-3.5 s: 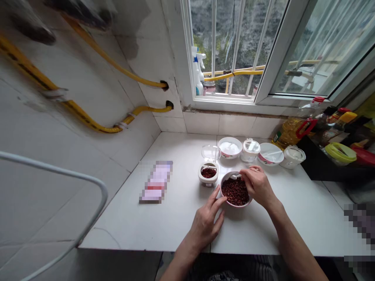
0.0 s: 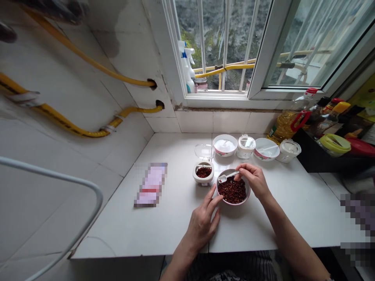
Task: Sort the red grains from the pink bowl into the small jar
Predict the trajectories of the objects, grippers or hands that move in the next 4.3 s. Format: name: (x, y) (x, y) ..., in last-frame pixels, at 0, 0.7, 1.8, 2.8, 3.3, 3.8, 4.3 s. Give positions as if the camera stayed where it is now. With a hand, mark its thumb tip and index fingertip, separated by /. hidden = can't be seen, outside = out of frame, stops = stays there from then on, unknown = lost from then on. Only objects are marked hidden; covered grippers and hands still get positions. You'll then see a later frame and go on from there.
small white plastic spoon: (228, 176) (231, 175) (228, 181) (229, 181) (220, 166) (232, 179) (232, 182)
right hand: (238, 168)/(236, 171) (241, 168)/(236, 170) (236, 173)/(233, 177) (237, 172)/(234, 175) (233, 167)/(227, 166) (241, 171)/(236, 175) (240, 172)/(236, 177)

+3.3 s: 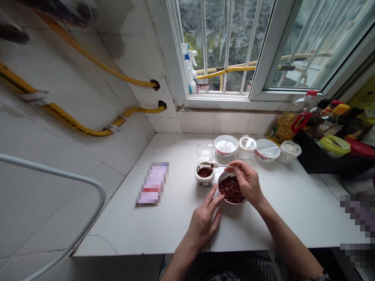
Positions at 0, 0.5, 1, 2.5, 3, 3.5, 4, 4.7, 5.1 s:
small white plastic spoon: (221, 165) (233, 179) (233, 182) (229, 180) (230, 180) (228, 171) (231, 175) (233, 181) (232, 180)
right hand: (234, 166)/(228, 166) (242, 171)/(237, 175) (241, 172)/(237, 177) (237, 174)/(232, 178) (240, 172)/(236, 176) (240, 166)/(236, 167) (242, 171)/(236, 173) (242, 172)/(239, 175) (241, 171)/(239, 174)

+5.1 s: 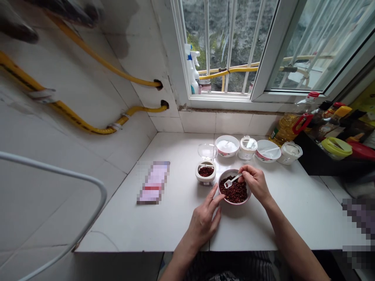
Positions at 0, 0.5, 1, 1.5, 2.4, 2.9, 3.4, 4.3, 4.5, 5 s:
small white plastic spoon: (233, 180) (212, 170) (237, 178) (232, 186) (216, 169) (234, 181) (234, 179) (230, 172) (217, 167) (232, 180)
right hand: (242, 172)/(239, 175) (226, 175)/(217, 175) (247, 170)/(243, 173) (239, 176)/(236, 181) (227, 171)/(222, 171) (241, 173)/(236, 177) (243, 171)/(240, 174) (241, 167)/(239, 168) (229, 169)/(225, 170) (240, 173)/(236, 178)

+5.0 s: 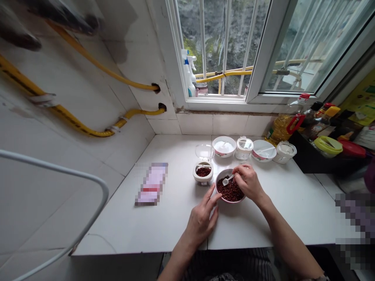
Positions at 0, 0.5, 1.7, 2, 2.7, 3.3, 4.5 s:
small white plastic spoon: (229, 180) (229, 180) (214, 168) (224, 169) (229, 181) (221, 169) (229, 180)
right hand: (237, 173)/(233, 177) (236, 173)/(233, 176) (226, 169)/(221, 169) (236, 169)/(230, 170) (238, 173)/(235, 176) (234, 165)/(231, 166) (237, 171)/(235, 173)

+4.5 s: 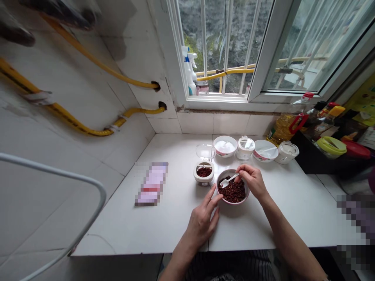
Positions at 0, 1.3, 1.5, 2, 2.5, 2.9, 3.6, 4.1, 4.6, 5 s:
small white plastic spoon: (230, 180) (228, 179) (228, 180) (227, 182) (228, 184) (230, 181) (228, 183) (230, 180) (212, 169) (231, 180)
right hand: (238, 172)/(236, 173) (235, 174)/(231, 177) (235, 174)/(231, 177) (235, 175)/(232, 178) (235, 176)/(232, 180) (238, 173)/(235, 177) (235, 175)/(232, 180) (238, 173)/(235, 175) (224, 172)/(217, 173) (238, 174)/(234, 178)

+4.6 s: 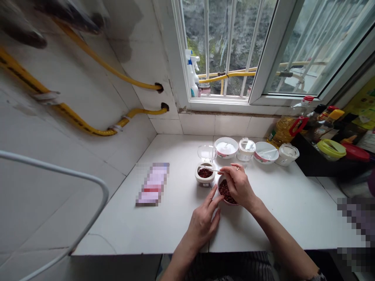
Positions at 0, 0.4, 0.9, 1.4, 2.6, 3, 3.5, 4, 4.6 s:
small white plastic spoon: (213, 170) (232, 181) (231, 182) (223, 167) (232, 182) (229, 187) (231, 184) (224, 168) (230, 180)
right hand: (225, 173)/(219, 174) (239, 175)/(235, 179) (240, 174)/(237, 176) (235, 166)/(231, 166) (240, 173)/(237, 176) (236, 178)/(233, 182) (238, 176)/(235, 178) (237, 166)/(233, 166) (237, 175)/(233, 179)

